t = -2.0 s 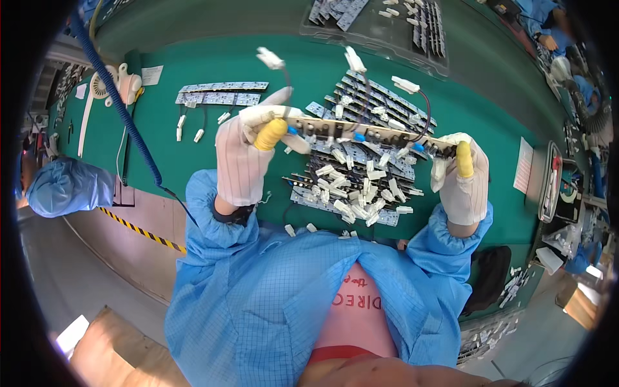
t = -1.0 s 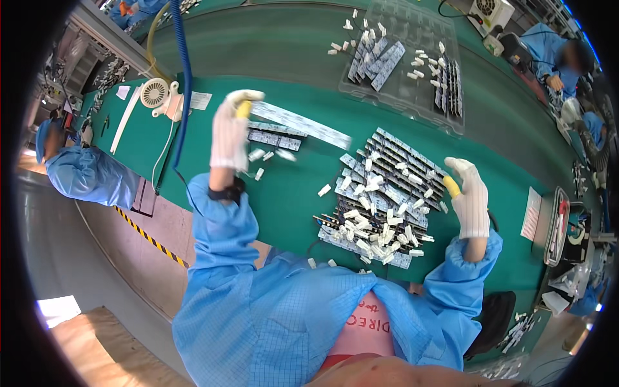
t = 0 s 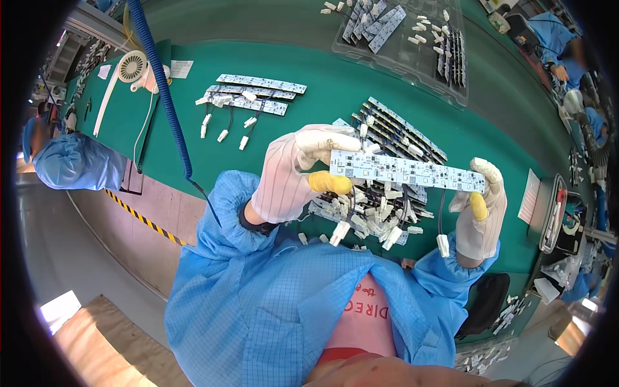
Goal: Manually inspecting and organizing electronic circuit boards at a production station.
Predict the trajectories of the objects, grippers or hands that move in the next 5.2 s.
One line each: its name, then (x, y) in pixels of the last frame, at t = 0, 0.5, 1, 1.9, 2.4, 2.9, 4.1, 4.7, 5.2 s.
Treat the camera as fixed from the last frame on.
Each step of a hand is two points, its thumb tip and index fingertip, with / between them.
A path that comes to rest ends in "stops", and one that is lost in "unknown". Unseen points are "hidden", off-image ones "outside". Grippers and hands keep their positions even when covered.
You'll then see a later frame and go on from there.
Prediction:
long white LED circuit board with wires: (407, 171) (394, 170) (386, 170) (392, 169) (385, 164) (381, 157) (392, 157) (378, 153) (354, 122)
left hand: (350, 191)/(351, 149) (333, 167)/(335, 136) (322, 158)/(320, 114) (313, 124)/(310, 106) (327, 155)/(332, 129) (319, 146)/(318, 112) (313, 143)/(314, 133) (290, 125)/(305, 111) (283, 95)/(293, 83)
right hand: (480, 193)/(475, 158) (484, 192)/(469, 165) (473, 202)/(465, 171) (464, 206)/(458, 177) (469, 179)/(457, 160) (466, 189)/(459, 160) (471, 167)/(450, 157) (472, 178)/(443, 171) (435, 184)/(443, 144)

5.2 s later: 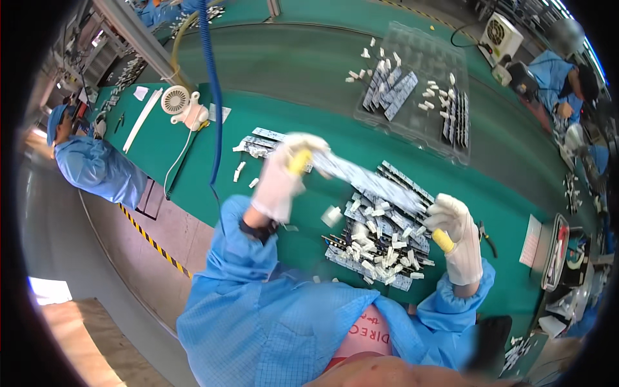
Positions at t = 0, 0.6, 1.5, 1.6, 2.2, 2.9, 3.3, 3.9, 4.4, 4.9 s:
long white LED circuit board with wires: (408, 181) (433, 167) (452, 158) (453, 159) (451, 160) (450, 150) (448, 144) (450, 140) (445, 144) (449, 139)
left hand: (310, 154)/(319, 144) (323, 118)/(333, 102) (383, 165)/(392, 122) (386, 163)/(394, 122) (378, 132)/(375, 97) (380, 137)/(378, 98) (377, 138)/(383, 98) (382, 133)/(382, 95) (370, 103)/(368, 77) (374, 107)/(371, 105)
right hand: (433, 232)/(442, 198) (485, 195)/(486, 175) (527, 187)/(516, 168) (525, 191)/(519, 171) (528, 203)/(515, 174) (525, 190)/(511, 160) (518, 188)/(509, 162) (519, 189)/(512, 164) (510, 201)/(501, 163) (517, 165)/(492, 167)

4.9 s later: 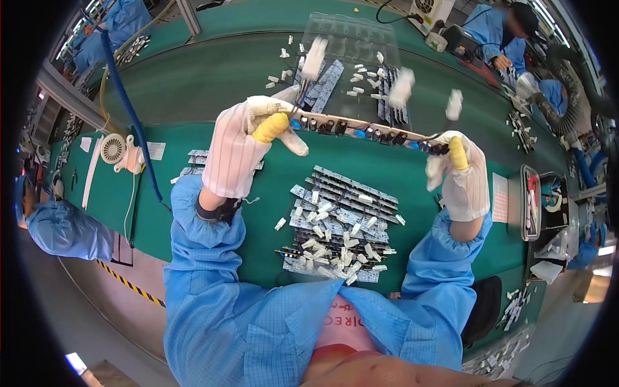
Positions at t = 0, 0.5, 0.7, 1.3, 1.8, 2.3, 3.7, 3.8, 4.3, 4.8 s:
long white LED circuit board with wires: (368, 131) (366, 128) (363, 126) (230, 148) (203, 146) hidden hidden hidden hidden hidden
long white LED circuit board with wires: (356, 182) (356, 182) (356, 182) (356, 182) (370, 157) (376, 159) (357, 153) (356, 153) (364, 156) (362, 150)
left hand: (284, 116)/(283, 114) (268, 100)/(281, 98) (279, 108)/(287, 95) (194, 134)/(195, 125) (283, 141)/(313, 127) (308, 178)/(306, 138) (283, 139)/(282, 110) (283, 142)/(280, 109) (300, 173)/(299, 132) (297, 161)/(296, 125)
right hand: (458, 137)/(432, 142) (462, 142)/(433, 153) (461, 158)/(430, 140) (392, 207)/(393, 191) (452, 161)/(452, 139) (453, 159)/(443, 143) (455, 177)/(436, 148) (453, 176)/(438, 146) (457, 174)/(438, 139) (451, 166)/(438, 141)

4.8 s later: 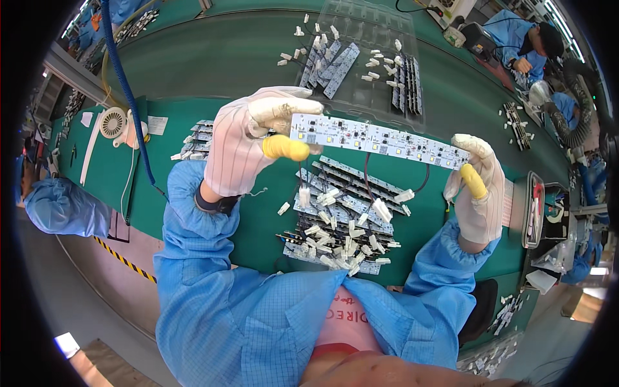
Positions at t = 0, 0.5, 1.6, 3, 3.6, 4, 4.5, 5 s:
bunch of wired circuit boards: (200, 140) (200, 140) (200, 140) (212, 66) (207, 49) stops
long white LED circuit board with wires: (360, 174) (360, 174) (360, 174) (360, 174) (360, 174) (362, 166) (380, 148) (376, 152)
left hand: (313, 146)/(315, 107) (297, 108)/(303, 82) (287, 94)/(296, 100) (214, 83)/(198, 71) (286, 96)/(289, 71) (309, 141)/(320, 99) (315, 169)/(316, 126) (310, 170)/(310, 127)
right hand: (472, 168)/(459, 140) (464, 202)/(447, 156) (464, 174)/(442, 170) (450, 172)/(430, 143) (396, 191)/(384, 165) (428, 178)/(433, 146) (473, 160)/(462, 132) (479, 173)/(462, 144)

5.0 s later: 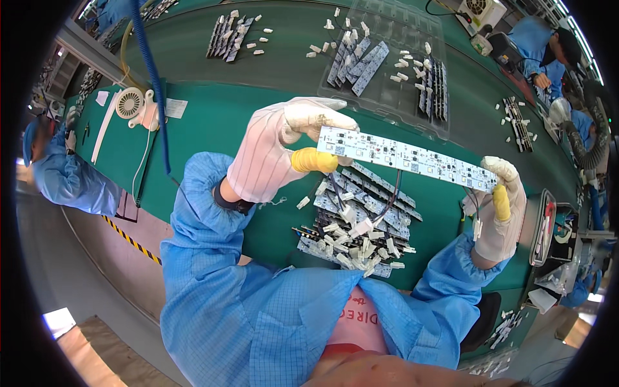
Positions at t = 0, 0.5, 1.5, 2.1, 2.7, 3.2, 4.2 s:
long white LED circuit board with wires: (407, 157) (405, 158) (408, 167) (412, 162) (405, 158) (403, 149) (400, 146)
left hand: (340, 169)/(343, 125) (336, 151)/(341, 119) (318, 140)/(323, 101) (321, 113)/(331, 99) (326, 139)/(332, 99) (324, 134)/(326, 94) (320, 130)/(324, 85)
right hand: (502, 188)/(487, 157) (498, 198)/(484, 167) (485, 214)/(482, 178) (492, 220)/(480, 171) (487, 215)/(484, 169) (483, 196)/(477, 159) (480, 190)/(472, 156)

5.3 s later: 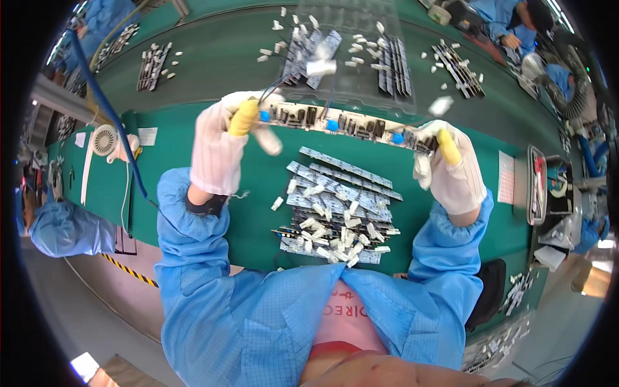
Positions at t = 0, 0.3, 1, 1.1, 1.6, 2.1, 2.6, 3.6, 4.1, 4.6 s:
long white LED circuit board with wires: (344, 124) (274, 110) (204, 116) stops
long white LED circuit board with wires: (346, 166) (346, 166) (351, 173) (352, 165) (344, 117) (355, 137) (364, 137) (356, 139) (377, 138) (378, 138)
bunch of wired circuit boards: (458, 69) (458, 69) (442, 61) (452, 62) (338, 159) stops
left hand: (254, 104)/(269, 93) (211, 99)/(219, 94) (322, 173)/(324, 160) (323, 163)/(327, 152) (292, 142)/(283, 117) (322, 168)/(293, 81) (305, 167)/(302, 126) (288, 154)/(288, 113) (277, 145)/(278, 107) (278, 136)/(286, 106)
right hand: (455, 153)/(419, 134) (403, 134)/(406, 95) (450, 85)/(452, 72) (458, 83)/(457, 77) (383, 168)/(369, 133) (450, 147)/(429, 127) (464, 146)/(441, 119) (455, 163)/(445, 132) (446, 166)/(440, 135) (457, 170)/(438, 135)

